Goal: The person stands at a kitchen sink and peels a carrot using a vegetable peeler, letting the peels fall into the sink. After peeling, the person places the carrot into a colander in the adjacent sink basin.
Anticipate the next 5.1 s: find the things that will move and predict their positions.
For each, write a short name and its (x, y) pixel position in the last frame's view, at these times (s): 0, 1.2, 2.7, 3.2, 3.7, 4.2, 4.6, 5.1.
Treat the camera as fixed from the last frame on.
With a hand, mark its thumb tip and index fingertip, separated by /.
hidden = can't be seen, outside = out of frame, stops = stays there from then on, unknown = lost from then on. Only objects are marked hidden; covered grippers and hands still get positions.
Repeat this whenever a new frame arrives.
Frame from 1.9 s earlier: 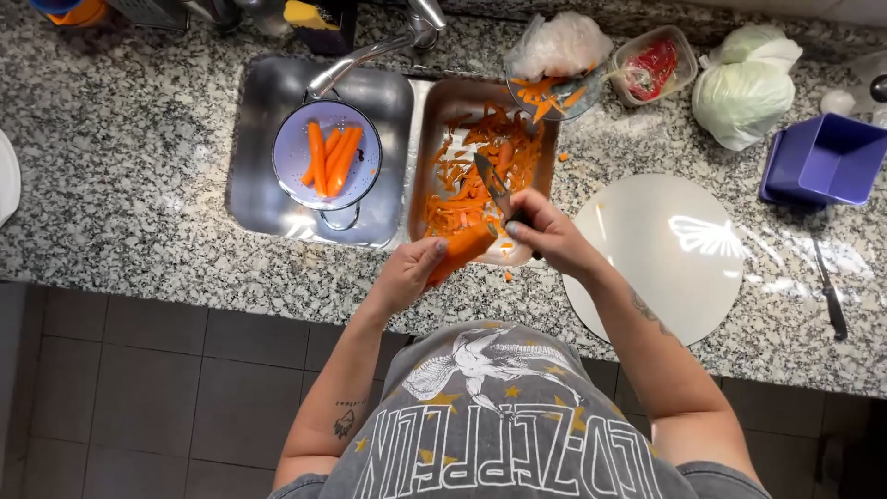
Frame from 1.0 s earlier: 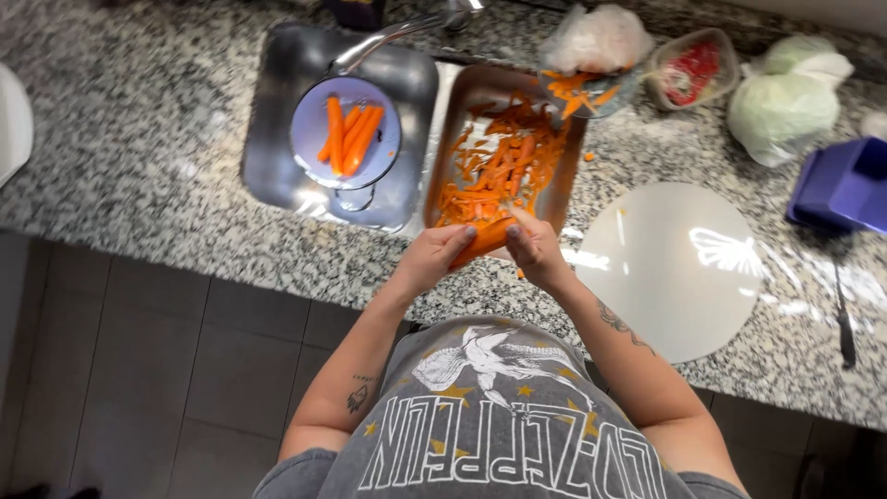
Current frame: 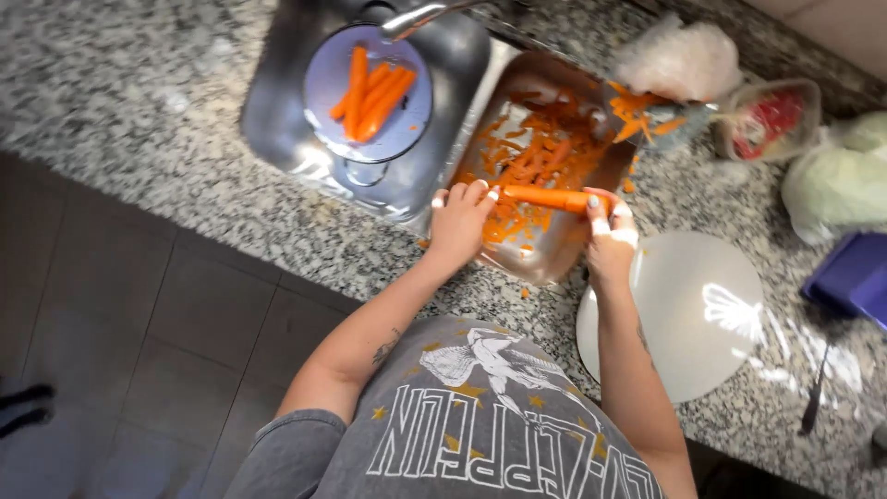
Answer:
black-handled vegetable peeler: hidden (588, 214) (502, 268) (612, 199) (578, 202) (496, 273) (625, 192) (585, 200)
peeled carrot: (554, 200) (359, 104) stops
long carrot: (525, 158) (528, 164) (496, 233) (495, 241) (500, 243) (500, 223) (502, 242) (507, 241)
left hand: (485, 211)/(495, 196) (511, 191)/(517, 177) (496, 293)/(484, 253) (484, 305)/(479, 260) (482, 300)/(478, 261) (483, 278)/(482, 249) (474, 296)/(482, 251) (480, 293)/(486, 254)
right hand: (591, 199)/(592, 192) (585, 246)/(595, 223) (538, 303)/(525, 286) (626, 243)/(624, 229) (605, 240)/(596, 221) (529, 304)/(521, 286) (636, 230)/(639, 219) (609, 237)/(605, 223)

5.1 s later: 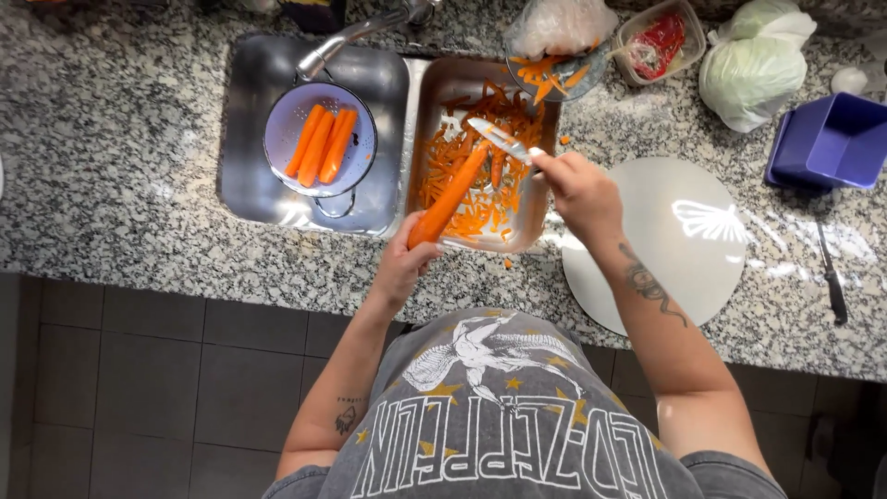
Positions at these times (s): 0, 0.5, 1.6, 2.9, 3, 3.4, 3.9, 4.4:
black-handled vegetable peeler: (511, 146) (452, 217) (544, 124) (541, 123) (518, 132) (454, 224) (535, 122) (508, 147)
long carrot: (450, 197) (439, 182) (446, 196) (438, 192) (440, 186) (440, 177) (441, 190) (452, 201)
left hand: (443, 250)/(442, 218) (434, 236)/(433, 204) (437, 250)/(438, 214) (430, 239)/(432, 211) (431, 231)/(434, 210) (444, 241)/(437, 215) (443, 244)/(436, 212) (452, 246)/(444, 220)
right hand: (544, 170)/(536, 159) (498, 239)/(475, 224) (571, 157)/(573, 154) (564, 158)/(565, 145) (553, 169)/(542, 152) (500, 247)/(482, 230) (566, 155)/(558, 142) (545, 171)/(533, 160)

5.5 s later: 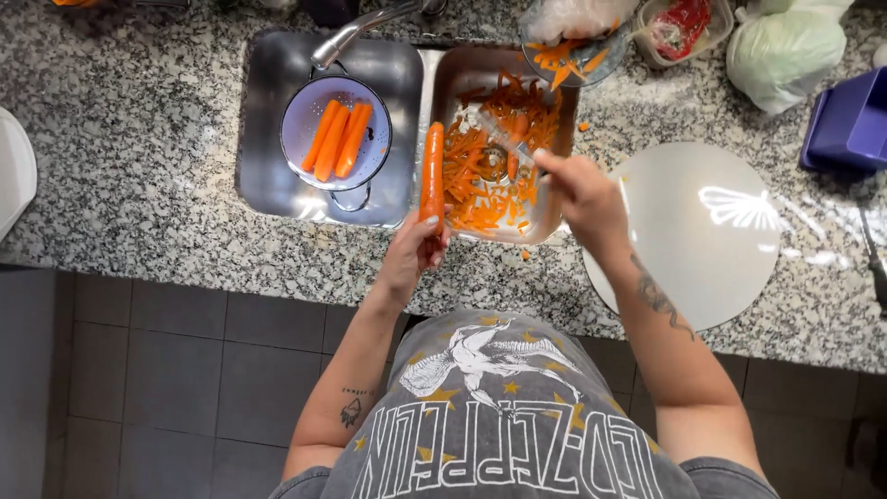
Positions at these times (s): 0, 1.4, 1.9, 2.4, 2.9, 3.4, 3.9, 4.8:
black-handled vegetable peeler: (513, 144) (515, 133) (467, 212) (516, 119) (518, 126) (485, 168) (491, 149) (534, 136)
long carrot: (432, 180) (457, 183) (455, 169) (440, 181) (460, 184) (454, 184) stops
left hand: (436, 220)/(448, 209) (452, 232)/(449, 211) (446, 226)/(446, 199) (431, 216)/(442, 188) (432, 218)/(453, 191) (422, 212)/(455, 198) (432, 223)/(440, 195) (442, 213)/(460, 212)
right hand: (548, 178)/(534, 160) (556, 163)/(540, 148) (513, 229)/(494, 212) (557, 148)/(539, 134) (559, 152)/(546, 139) (528, 194)/(508, 180) (532, 177)/(515, 164) (549, 167)/(545, 142)

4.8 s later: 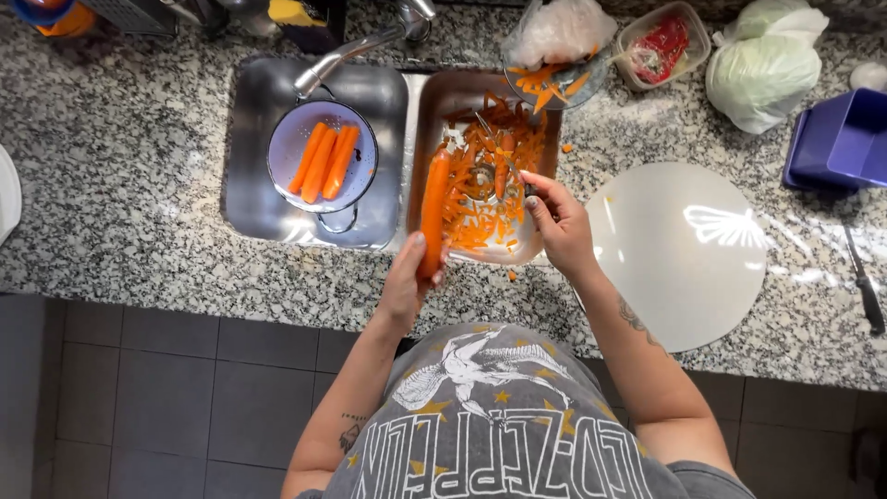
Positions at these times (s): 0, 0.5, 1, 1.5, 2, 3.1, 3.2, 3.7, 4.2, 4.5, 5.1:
black-handled vegetable peeler: (513, 165) (520, 140) (492, 172) (483, 178) (478, 182) (496, 201) (497, 202) (493, 190) (507, 198) (490, 176) (493, 157)
long carrot: (434, 212) (428, 219) (428, 225) (427, 220) (427, 221) (455, 231) (457, 232) (447, 221) (388, 204) (421, 212) (440, 223)
left hand: (423, 241)/(443, 239) (431, 257)/(418, 245) (434, 258)/(417, 244) (414, 257)/(406, 239) (414, 254)/(406, 238) (438, 248)/(438, 245) (443, 250)/(441, 247) (452, 252)/(431, 234) (386, 198)/(377, 178) (445, 225)/(432, 203) (449, 244)/(450, 225)
right hand: (528, 195)/(524, 170) (544, 172)/(545, 158) (530, 209)/(516, 187) (520, 209)/(504, 191) (515, 215)/(499, 195) (507, 194)/(491, 209) (501, 196)/(485, 214) (500, 180)/(499, 222) (528, 220)/(515, 198) (520, 205)/(510, 176) (533, 183)/(509, 164)

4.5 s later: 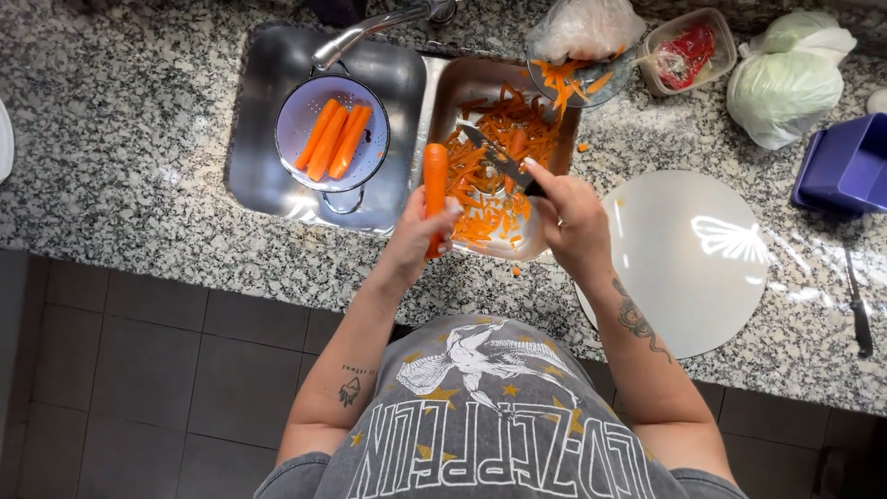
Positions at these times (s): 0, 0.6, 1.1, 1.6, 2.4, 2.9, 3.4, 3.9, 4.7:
black-handled vegetable peeler: (509, 166) (512, 147) (528, 149) (533, 146) (537, 142) (475, 197) (496, 169) (519, 152) (527, 145)
long carrot: (435, 197) (453, 209) (450, 216) (452, 213) (449, 217) stops
left hand: (459, 212)/(446, 189) (461, 231)/(463, 213) (456, 235)/(454, 217) (455, 231)/(453, 213) (446, 231)/(451, 216) (437, 224)/(447, 212) (436, 222)/(451, 212) (435, 218)/(451, 218) (434, 218)/(452, 232)
right hand: (535, 198)/(529, 167) (550, 178)/(528, 156) (567, 185)/(547, 162) (561, 180)/(552, 163) (573, 182)/(553, 160) (524, 224)/(498, 211) (535, 207)/(517, 182) (561, 190)/(541, 164) (566, 186)/(545, 158)

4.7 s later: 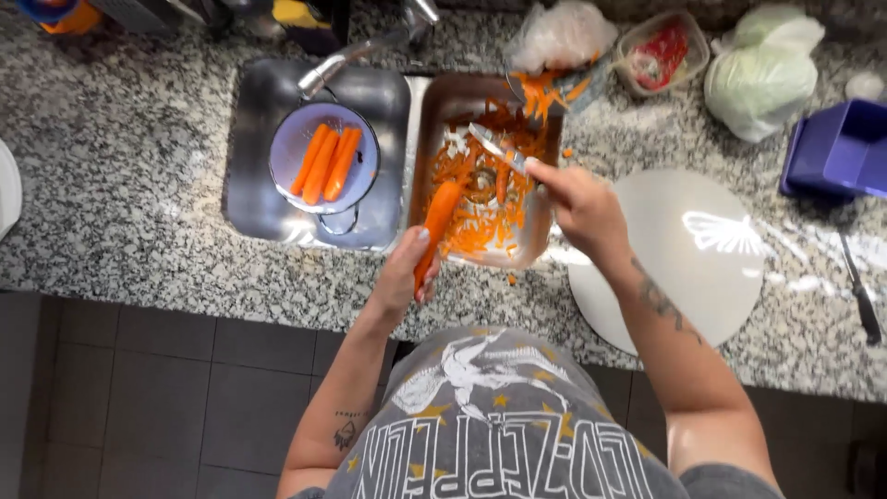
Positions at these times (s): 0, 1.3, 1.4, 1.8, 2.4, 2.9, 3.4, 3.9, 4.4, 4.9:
black-handled vegetable peeler: (510, 155) (505, 161) (470, 197) (463, 202) (520, 160) (475, 198) (457, 224) (465, 216) (509, 151) (481, 179)
right hand: (551, 191)/(527, 166) (547, 195)/(527, 173) (520, 226)/(495, 207) (516, 227)/(490, 211) (554, 192)/(537, 171) (526, 228)/(500, 209) (508, 245)/(480, 230) (516, 239)/(487, 223) (552, 188)/(528, 164) (529, 219)/(508, 193)

